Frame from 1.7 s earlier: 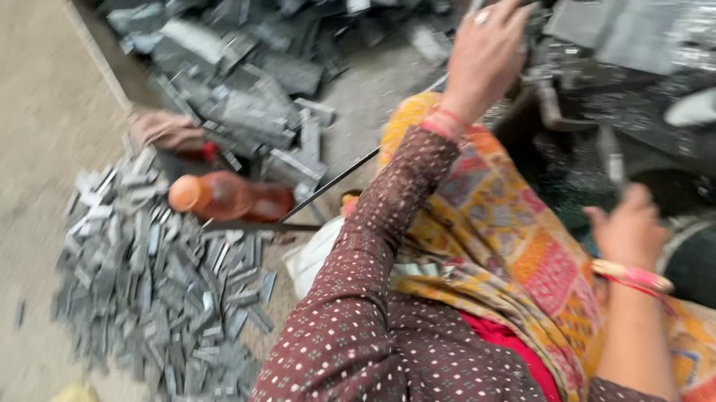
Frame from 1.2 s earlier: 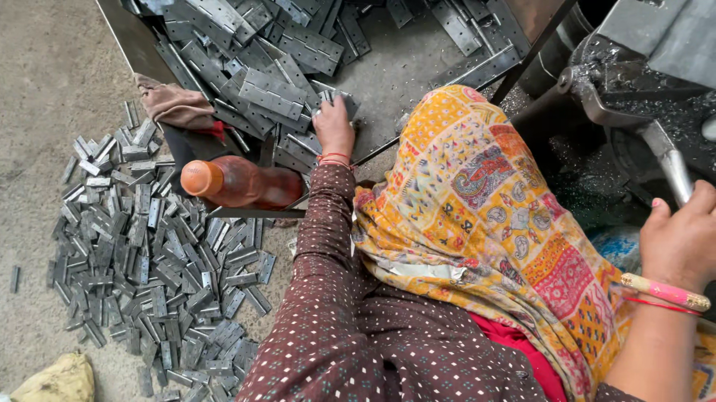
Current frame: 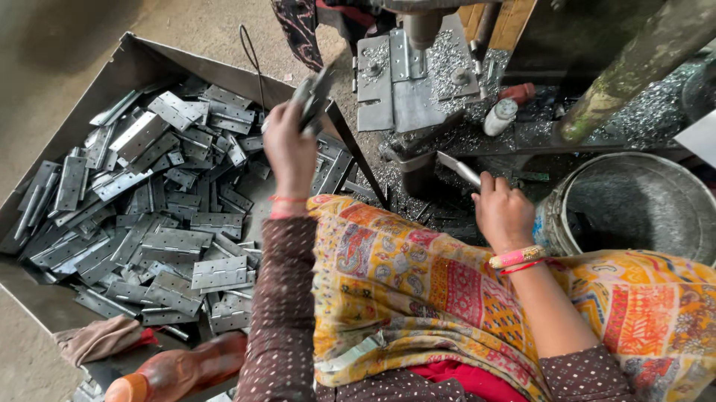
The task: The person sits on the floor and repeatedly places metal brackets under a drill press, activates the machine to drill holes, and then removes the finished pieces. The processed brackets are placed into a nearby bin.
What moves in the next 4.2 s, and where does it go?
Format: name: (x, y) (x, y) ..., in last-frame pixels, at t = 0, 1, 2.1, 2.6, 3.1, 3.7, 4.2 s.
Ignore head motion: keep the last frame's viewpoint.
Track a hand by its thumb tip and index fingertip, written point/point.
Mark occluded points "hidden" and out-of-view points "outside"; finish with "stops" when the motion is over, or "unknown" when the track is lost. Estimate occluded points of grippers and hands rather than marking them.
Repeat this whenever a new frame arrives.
bent metal lever handle: (459, 169) (456, 165) hidden (458, 164) (462, 171) (457, 184) (454, 190)
steel hinge with holes: (314, 98) (427, 130) (454, 183) (416, 134) (411, 105) (408, 94) (408, 89)
left hand: (308, 129)/(300, 107) (402, 160)/(399, 133) (430, 189)/(429, 169) (402, 144)/(397, 130) (417, 133)/(406, 117) (408, 128)/(402, 113) (411, 114)/(405, 105)
right hand: (473, 196)/(485, 178) (458, 182)/(472, 161) (476, 175)/(471, 177) (481, 179)/(475, 169) (463, 191)/(481, 164) (468, 226)/(488, 189) (468, 223)/(485, 198)

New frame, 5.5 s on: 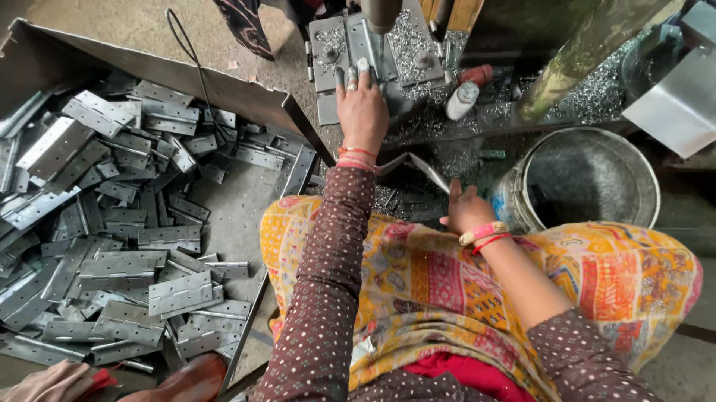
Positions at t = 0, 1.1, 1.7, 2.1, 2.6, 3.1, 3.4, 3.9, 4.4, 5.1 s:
bent metal lever handle: (431, 173) (444, 159) (439, 158) (431, 161) (432, 164) (430, 175) (431, 176) (433, 173) (444, 156) (445, 145)
steel hinge with holes: (369, 49) (408, 112) (364, 87) (384, 85) (377, 83) (372, 73) (371, 51) (373, 48) hidden hidden
steel hinge with holes: (180, 294) (180, 294) (180, 294) (180, 294) (180, 294) (180, 294) (180, 294) (180, 294) (180, 294) (179, 249)
left hand: (377, 101)/(375, 98) (401, 140)/(399, 128) (365, 107)/(350, 89) (391, 115)/(378, 103) (378, 116)/(372, 102) (378, 109)/(374, 98) (382, 92)/(378, 88) (377, 88)/(376, 93) (288, 151)/(284, 137) (187, 260)/(180, 236)
right hand: (441, 226)/(458, 184) (444, 182)/(466, 142) (444, 182)/(461, 147) (446, 196)/(457, 165) (443, 207)/(462, 181) (442, 221)/(459, 181) (440, 223)/(460, 182) (446, 219)/(465, 184) (451, 185)/(467, 160) (464, 177)/(470, 154)

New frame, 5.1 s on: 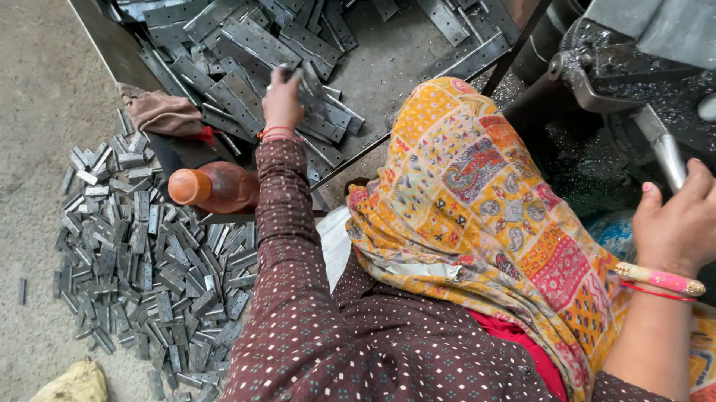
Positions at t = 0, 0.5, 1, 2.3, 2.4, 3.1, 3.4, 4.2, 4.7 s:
bent metal lever handle: (663, 151) (644, 168) (646, 168) (614, 167) (600, 178) (610, 169) (613, 168) (653, 181) (656, 180)
steel hinge with holes: (304, 87) (350, 106) outside outside outside outside outside outside outside
left hand: (294, 103)/(301, 76) (327, 98)/(339, 96) (620, 78)/(641, 45) (644, 55)/(630, 51) (643, 49)/(639, 36) (642, 49)/(640, 44) (643, 22)/(634, 29) (628, 126)/(644, 111) (620, 64)/(642, 22)
right hand: (650, 199)/(691, 179) (630, 210)/(673, 192) (630, 208)/(672, 187) (593, 217)/(638, 206) (581, 226)/(632, 198) (571, 231)/(623, 205) (585, 226)/(641, 208) (630, 198)/outside (635, 200)/outside

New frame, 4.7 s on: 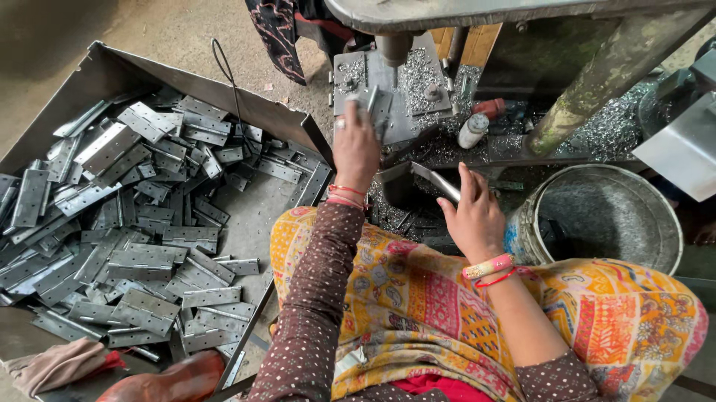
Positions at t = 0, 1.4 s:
steel hinge with holes: (373, 112) (375, 90)
right hand: (440, 198)/(465, 163) (440, 233)/(461, 196)

